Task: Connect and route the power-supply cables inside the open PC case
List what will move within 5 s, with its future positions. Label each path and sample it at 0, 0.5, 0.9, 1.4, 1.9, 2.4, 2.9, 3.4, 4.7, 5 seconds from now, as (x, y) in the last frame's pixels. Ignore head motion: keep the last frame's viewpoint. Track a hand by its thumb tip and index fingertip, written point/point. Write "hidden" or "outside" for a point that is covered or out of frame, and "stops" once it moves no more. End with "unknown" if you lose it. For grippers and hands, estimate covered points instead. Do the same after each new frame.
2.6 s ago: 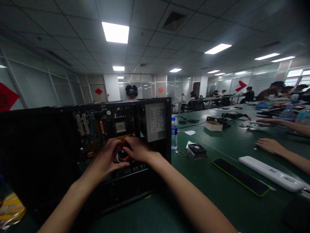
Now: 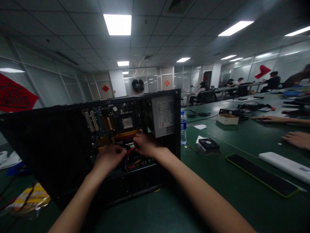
multicolored power-supply cable bundle: (130, 155) (130, 156) (128, 156) (128, 156) (128, 157) (128, 156) (129, 154) (129, 154) (131, 152) (125, 146)
left hand: (126, 149)/(123, 157) (128, 149)/(125, 157) (126, 150)/(126, 155) (125, 150)/(124, 156) (125, 150)/(125, 154) (127, 150)/(126, 154) (128, 151)/(127, 155) (127, 150)/(127, 156) (138, 159)/(136, 149) (127, 148)/(127, 144)
right hand: (136, 149)/(135, 147) (136, 147)/(134, 147) (135, 149)/(133, 148) (132, 149)/(130, 146) (132, 146)/(131, 147) (133, 145)/(131, 145) (133, 155)/(132, 156) (133, 155)/(132, 156) (129, 140)/(131, 147) (128, 138)/(130, 144)

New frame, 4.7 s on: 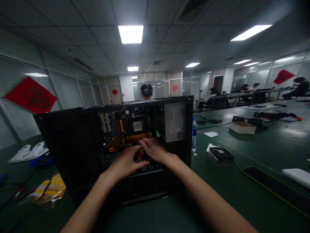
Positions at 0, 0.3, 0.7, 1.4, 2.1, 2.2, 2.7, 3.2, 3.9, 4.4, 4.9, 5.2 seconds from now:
multicolored power-supply cable bundle: (140, 154) (135, 147) (134, 146) (135, 149) (137, 149) (136, 148) (133, 149) (136, 155) (136, 152) (135, 149) (135, 148) (137, 154)
left hand: (147, 162)/(146, 152) (137, 150)/(137, 146) (136, 148)/(134, 142) (135, 149)/(135, 140) (135, 150)/(137, 143) (133, 150)/(137, 142) (137, 152)/(137, 139) (138, 157)/(140, 149) (139, 149)/(141, 141) (130, 139)/(134, 143) (133, 140)/(137, 142) (134, 145)/(135, 151)
right hand: (139, 142)/(140, 149) (139, 140)/(139, 146) (139, 151)/(136, 148) (140, 168)/(135, 170) (123, 192)/(135, 188) (120, 182)/(131, 180) (138, 146)/(131, 149) (140, 157)/(130, 153) (142, 147)/(138, 143) (144, 143)/(140, 139) (145, 142)/(140, 139) (146, 150)/(145, 147)

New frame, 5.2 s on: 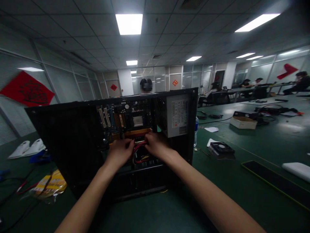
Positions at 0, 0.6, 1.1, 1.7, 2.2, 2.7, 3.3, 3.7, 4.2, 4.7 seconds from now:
left hand: (134, 140)/(135, 147) (136, 148)/(135, 156) (136, 149)/(134, 153) (135, 147)/(135, 151) (135, 148)/(135, 151) (135, 148)/(134, 153) (135, 148)/(134, 154) (136, 148)/(134, 153) (135, 148)/(134, 154) (137, 147)/(136, 148)
right hand: (146, 145)/(145, 143) (147, 149)/(146, 147) (146, 149)/(145, 147) (142, 146)/(139, 145) (140, 143)/(140, 143) (140, 144)/(140, 144) (142, 146)/(142, 145) (141, 145)/(141, 145) (141, 143)/(141, 143) (143, 145)/(142, 144)

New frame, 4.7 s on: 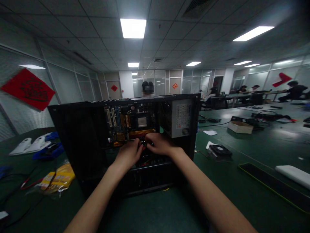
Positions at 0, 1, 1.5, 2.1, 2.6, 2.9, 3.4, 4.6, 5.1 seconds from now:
multicolored power-supply cable bundle: (144, 151) (143, 147) (140, 145) (142, 149) (140, 146) (143, 152) stops
left hand: (142, 146)/(140, 147) (151, 151)/(147, 140) (139, 141)/(139, 141) (147, 147)/(146, 142) (137, 138)/(137, 146) (141, 146)/(141, 151) stops
right hand: (148, 145)/(146, 144) (145, 140)/(146, 146) (145, 137)/(144, 138) (145, 146)/(144, 144) (148, 141)/(148, 140) (148, 146)/(147, 145) (148, 146)/(147, 144) (145, 146)/(143, 144) (144, 145)/(143, 143)

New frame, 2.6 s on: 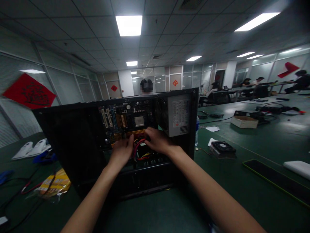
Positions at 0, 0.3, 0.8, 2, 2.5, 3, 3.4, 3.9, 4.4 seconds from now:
multicolored power-supply cable bundle: (138, 146) (140, 153) (140, 152) (139, 154) (139, 154) (139, 153) (142, 152) stops
left hand: (134, 138)/(135, 147) (138, 147)/(138, 152) (137, 147)/(137, 151) (138, 147)/(137, 150) (138, 147)/(137, 152) (139, 147)/(136, 148) (141, 147)/(138, 149) (141, 148)/(140, 151) (139, 146)/(137, 150)
right hand: (146, 141)/(145, 140) (146, 146)/(145, 145) (146, 146)/(145, 144) (142, 147)/(141, 144) (141, 145)/(141, 144) (142, 145)/(141, 143) (144, 144)/(144, 146) (144, 147)/(144, 150) (144, 147)/(148, 148)

